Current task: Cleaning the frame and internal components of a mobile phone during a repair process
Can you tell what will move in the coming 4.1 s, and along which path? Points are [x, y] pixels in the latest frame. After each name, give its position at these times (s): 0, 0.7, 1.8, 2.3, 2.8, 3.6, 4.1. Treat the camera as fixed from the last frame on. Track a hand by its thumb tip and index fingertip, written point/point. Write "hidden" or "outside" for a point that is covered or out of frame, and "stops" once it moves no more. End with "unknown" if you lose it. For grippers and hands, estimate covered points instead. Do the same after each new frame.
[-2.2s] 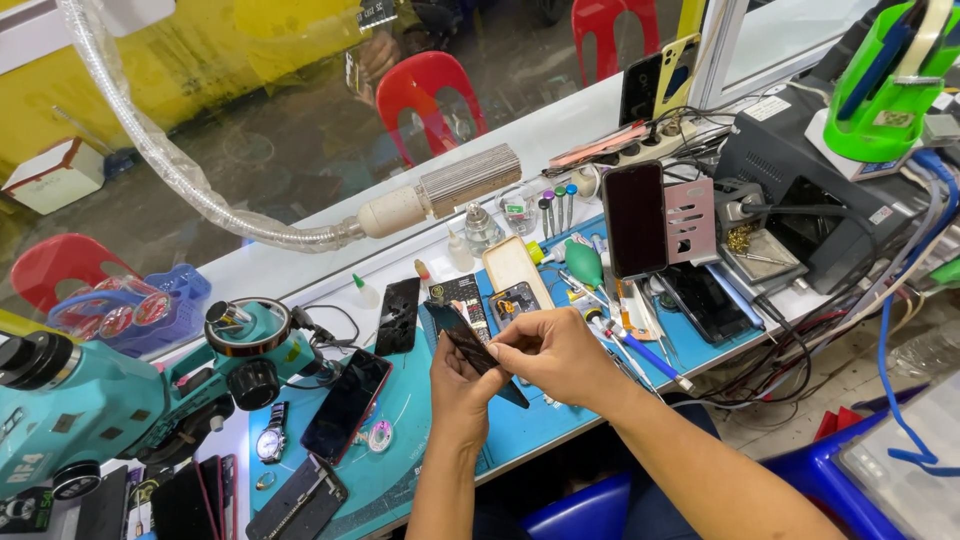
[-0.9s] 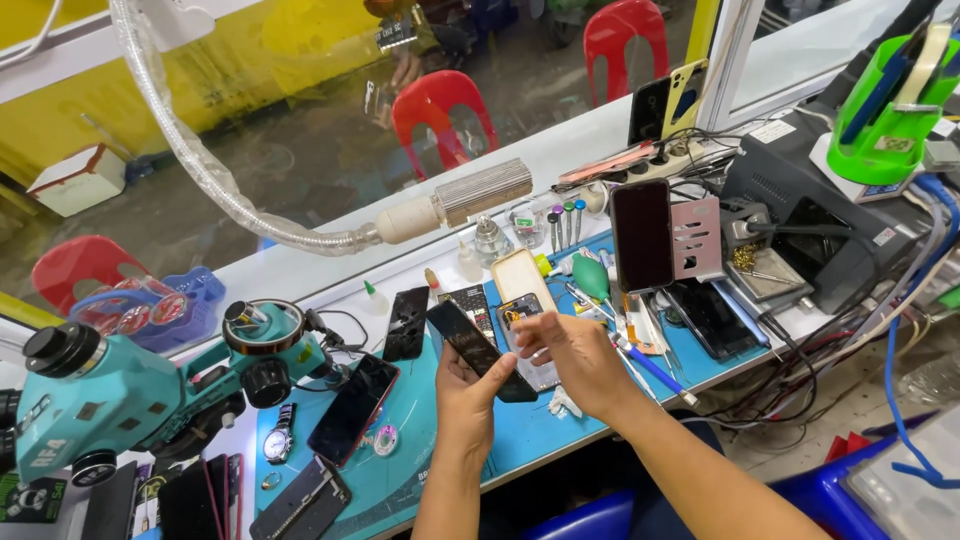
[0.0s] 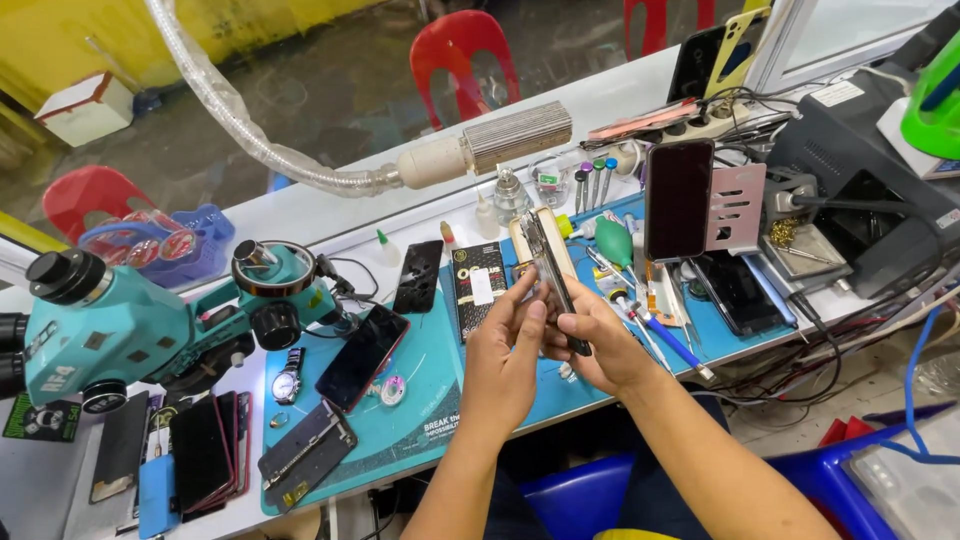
opened phone with black OG Plus screen film: [552, 280] [499, 299] [491, 328] [463, 356] [436, 361] [439, 364] [453, 289]
green rubber air blower: [614, 241] [614, 241] [614, 241] [614, 241] [614, 241] [600, 224] [581, 232]
left hand: [545, 307]/[540, 265] [533, 324]/[516, 281] [524, 350]/[497, 305] [500, 384]/[491, 318] [463, 381]/[449, 328] [451, 356]/[452, 329] [498, 329]/[414, 285]
right hand: [557, 316]/[531, 292] [506, 369]/[507, 289] [586, 320]/[594, 373] [577, 309]/[579, 305] [717, 256]/[687, 304] [602, 263]/[595, 226] [590, 259]/[596, 219]

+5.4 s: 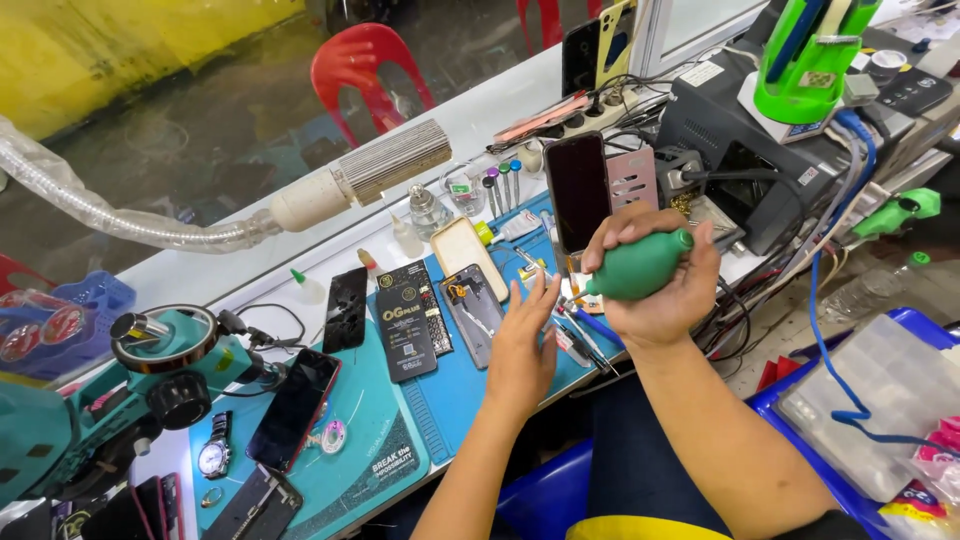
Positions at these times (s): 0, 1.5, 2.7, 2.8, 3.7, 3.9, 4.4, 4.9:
green rubber air blower: [639, 266] [525, 241] [525, 241] [525, 241] [525, 241] [525, 241] [525, 241] [513, 236]
crumpled white tissue: [506, 378] [506, 378] [506, 378] [506, 378] [506, 378] [506, 378] [513, 372] [529, 350]
left hand: [549, 334]/[558, 278] [454, 355]/[439, 354] [497, 397]/[498, 392] [496, 397]/[499, 391] [520, 389]/[524, 377] [498, 376]/[498, 369] [434, 330]/[392, 316] [435, 326]/[393, 312]
right hand: [711, 228]/[628, 244] [459, 348]/[446, 344] [539, 325]/[539, 324] [539, 324]/[540, 323] [753, 419]/[716, 371] [735, 440]/[725, 436] [530, 383]/[519, 370] [514, 262]/[502, 247]

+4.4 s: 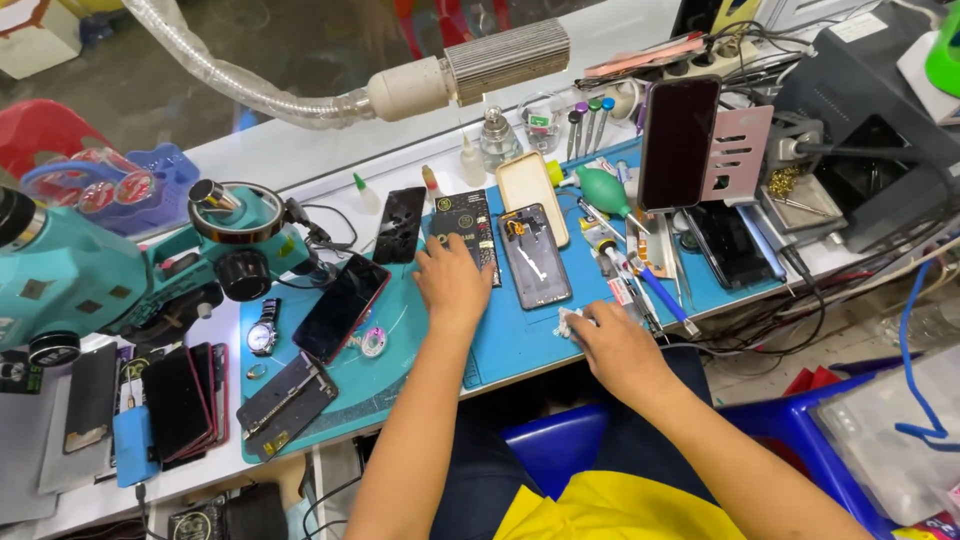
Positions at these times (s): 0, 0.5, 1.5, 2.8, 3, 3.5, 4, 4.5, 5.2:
green rubber air blower: [602, 189] [593, 183] [469, 299] [568, 290] [580, 251] [562, 245] [749, 230] [635, 191] [497, 242]
crumpled white tissue: [570, 322] [592, 300] [623, 269] stops
left hand: [491, 266]/[451, 242] [493, 261]/[453, 239] [505, 390]/[491, 361] [613, 399]/[633, 381] [614, 373]/[617, 370] [617, 376]/[621, 352] [622, 371]/[625, 366] [635, 382]/[611, 383] [527, 347]/[520, 343]
right hand: [580, 338]/[571, 322] [588, 212]/[580, 193] [465, 235]/[463, 299] [577, 225]/[575, 292] [607, 195]/[562, 241] [579, 183]/[568, 244] [874, 201]/[764, 216] [706, 155]/[638, 158] [511, 191]/[491, 230]

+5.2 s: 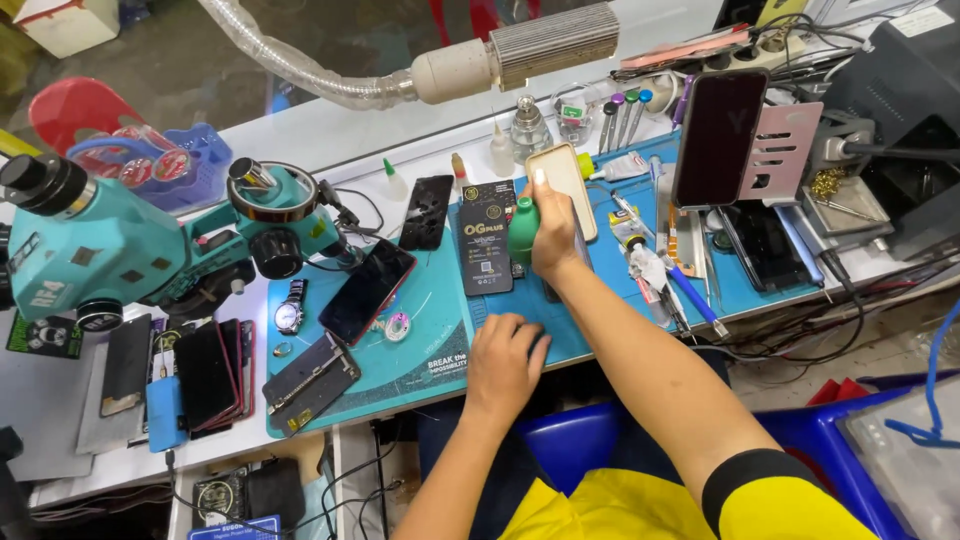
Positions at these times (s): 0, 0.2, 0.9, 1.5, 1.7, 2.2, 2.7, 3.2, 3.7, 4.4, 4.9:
opened phone with black OG Plus screen film: [483, 247] [483, 247] [483, 247] [476, 214] [480, 259] [534, 291] [544, 314] [563, 329] [550, 331] [528, 306] [525, 301]
green rubber air blower: [523, 229] [530, 267] [622, 152] [641, 181] stops
left hand: [547, 337]/[540, 333] [580, 369]/[583, 367] [502, 255]/[480, 261] [499, 236]/[474, 233] [460, 246]/[483, 226] [501, 292]/[513, 249] [544, 315]/[540, 255] [560, 334]/[565, 299] [551, 324]/[550, 291] [571, 323]/[483, 247] [571, 320]/[486, 243]
right hand: [540, 178]/[517, 217] [537, 206]/[518, 254] [615, 177]/[614, 156] [609, 287]/[637, 319] [599, 283]/[605, 301] [586, 285]/[589, 253] [621, 256]/[593, 286] [573, 292]/[572, 288] [561, 298]/[564, 268] [556, 305]/[546, 297] [551, 304]/[544, 294]

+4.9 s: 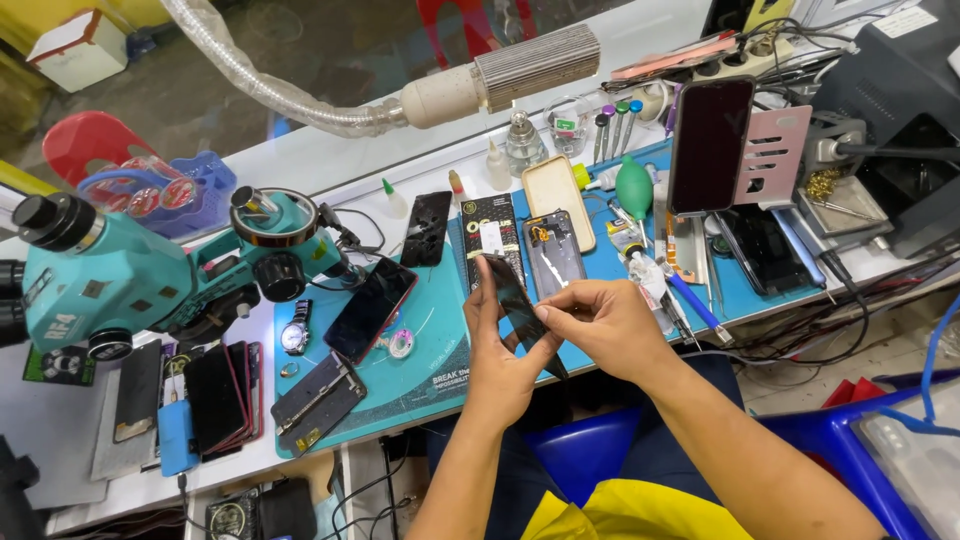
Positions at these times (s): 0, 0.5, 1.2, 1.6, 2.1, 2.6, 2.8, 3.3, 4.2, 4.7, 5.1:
opened phone with black OG Plus screen film: [521, 312] [522, 312] [524, 311] [525, 311] [524, 309] [522, 309] [520, 308] [521, 309] [520, 310] [522, 305] [514, 287]
left hand: [564, 329]/[479, 257] [560, 331]/[478, 257] [564, 331]/[483, 255] [565, 331]/[483, 254] [565, 331]/[484, 251] [564, 332]/[484, 253] [564, 333]/[483, 253] [564, 330]/[483, 250] [564, 332]/[483, 252] [562, 326]/[481, 247] [559, 314]/[458, 244]
right hand: [545, 314]/[538, 305] [552, 309]/[546, 304] [556, 305]/[551, 302] [554, 305]/[550, 301] [555, 303]/[550, 300] [552, 303]/[549, 299] [552, 303]/[548, 300] [552, 301]/[549, 297] [549, 300]/[545, 294] [550, 299]/[545, 294] [549, 294]/[543, 283]

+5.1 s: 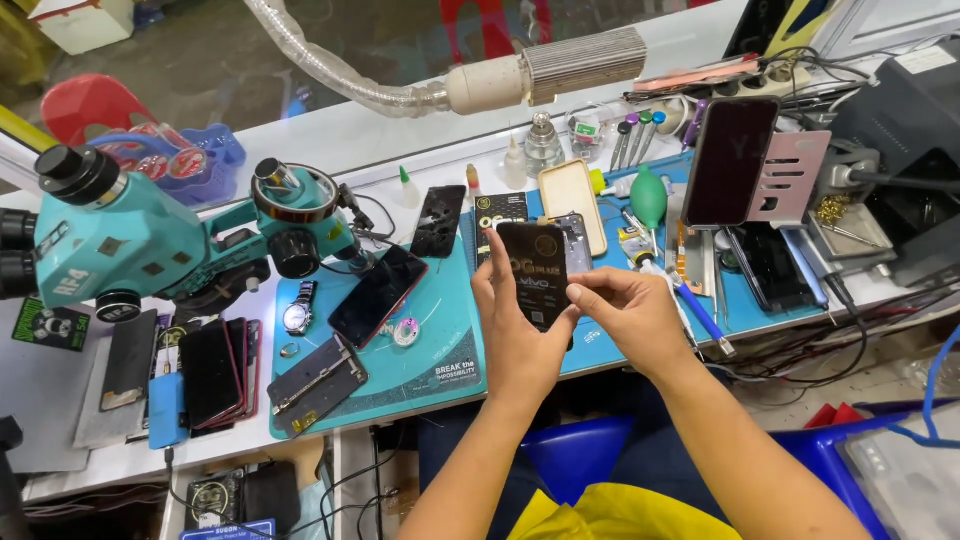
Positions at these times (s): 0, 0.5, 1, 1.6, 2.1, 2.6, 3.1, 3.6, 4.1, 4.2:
opened phone with black OG Plus screen film: [537, 280] [556, 294] [486, 279] [484, 270] [508, 275] [538, 296] stops
charging cable with gray plug: hidden hidden hidden hidden [606, 430] [629, 378] [634, 363] [622, 368] [606, 339] [594, 337]
left hand: [578, 311]/[486, 233] [557, 312]/[554, 299] [492, 288]/[487, 272] [480, 268]/[487, 268] [510, 281]/[514, 272] [535, 307]/[549, 279] [528, 308]/[540, 280] [540, 311]/[539, 292] [537, 305]/[538, 286] [533, 303]/[537, 292]
right hand: [569, 290]/[564, 280] [585, 293]/[587, 274] [674, 449]/[648, 419] [628, 375]/[626, 376] [597, 438]/[586, 423] [613, 382]/[605, 322] [606, 368]/[615, 306] [619, 364]/[614, 378] [605, 350]/[614, 320] [594, 352]/[598, 336]

